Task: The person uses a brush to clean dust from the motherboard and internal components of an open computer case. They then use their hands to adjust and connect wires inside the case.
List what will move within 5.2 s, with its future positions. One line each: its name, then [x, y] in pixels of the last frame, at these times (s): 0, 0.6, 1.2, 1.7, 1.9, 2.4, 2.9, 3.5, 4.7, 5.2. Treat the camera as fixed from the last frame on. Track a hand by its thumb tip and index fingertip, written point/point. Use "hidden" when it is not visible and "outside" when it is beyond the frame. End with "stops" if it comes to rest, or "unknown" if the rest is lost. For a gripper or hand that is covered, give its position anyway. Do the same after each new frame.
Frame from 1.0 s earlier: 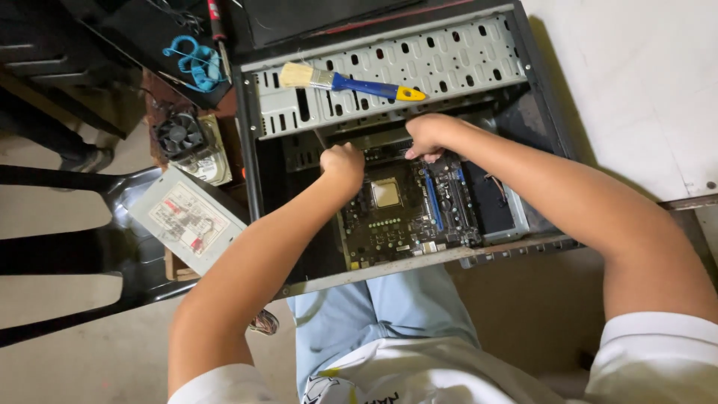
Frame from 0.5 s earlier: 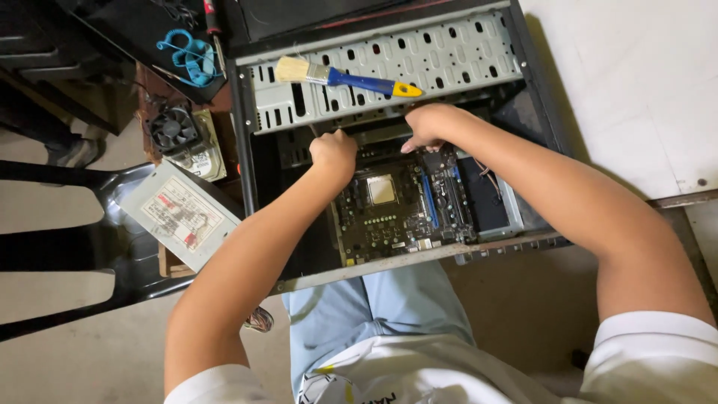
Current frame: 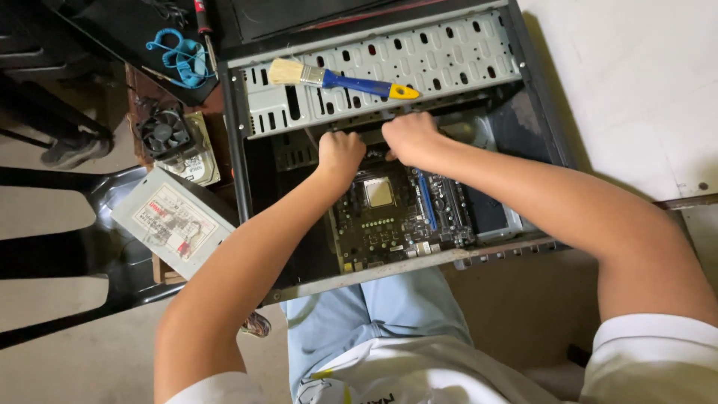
left hand: [343, 154]/[350, 158] [329, 161]/[340, 165] [243, 146]/[219, 145] [157, 172]/[135, 184] [180, 173]/[160, 182] [160, 185]/[163, 181] [73, 128]/[71, 118] [427, 208]/[422, 202] [425, 208]/[423, 199] [419, 196]/[434, 187]
right hand: [390, 162]/[400, 146] [396, 168]/[412, 138] [408, 192]/[430, 185] [463, 232]/[460, 240] [456, 235]/[460, 246] [453, 235]/[458, 244] [495, 204]/[514, 218] [495, 203]/[501, 214] stops

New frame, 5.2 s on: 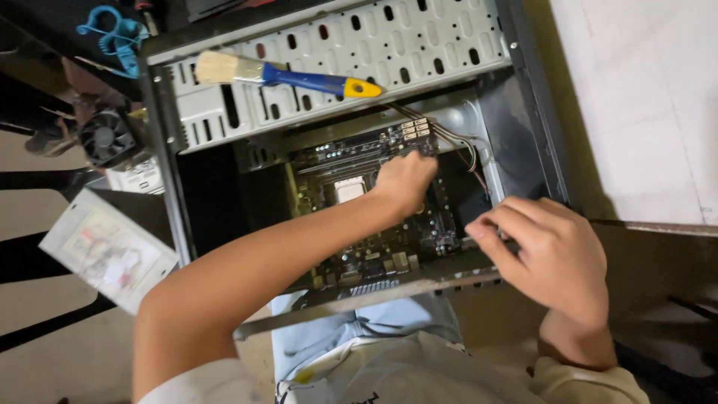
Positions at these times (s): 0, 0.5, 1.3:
left hand: [404, 193]/[421, 182] [376, 222]/[382, 219] [169, 324]/[61, 244]
right hand: [473, 226]/[484, 235] [477, 220]/[500, 236] [488, 206]/[502, 229]

